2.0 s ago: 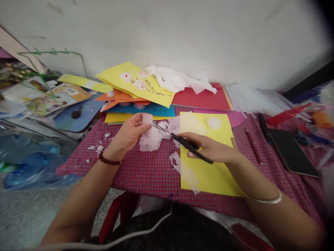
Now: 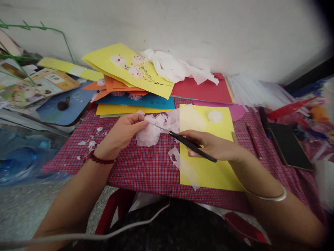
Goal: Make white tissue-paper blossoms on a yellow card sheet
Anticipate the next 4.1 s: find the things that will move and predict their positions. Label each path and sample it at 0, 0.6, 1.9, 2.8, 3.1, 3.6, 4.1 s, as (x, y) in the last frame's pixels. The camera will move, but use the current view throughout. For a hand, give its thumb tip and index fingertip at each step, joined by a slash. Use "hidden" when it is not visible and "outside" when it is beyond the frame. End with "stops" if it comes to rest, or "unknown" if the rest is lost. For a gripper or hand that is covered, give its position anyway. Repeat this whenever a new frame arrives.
small piece of white tissue paper: (148, 120) (147, 123) (140, 118) (148, 123) (149, 124) (149, 128) (142, 114)
left hand: (150, 123)/(146, 124) (152, 125)/(149, 126) (140, 115)/(143, 113) (151, 125)/(147, 125) (153, 126)/(150, 126) (150, 123)/(150, 126) (145, 121)/(142, 118)
right hand: (185, 155)/(174, 139) (183, 154)/(172, 138) (182, 153)/(175, 133) (183, 155)/(174, 135) (183, 154)/(174, 140) (182, 147)/(176, 138) (186, 152)/(178, 136)

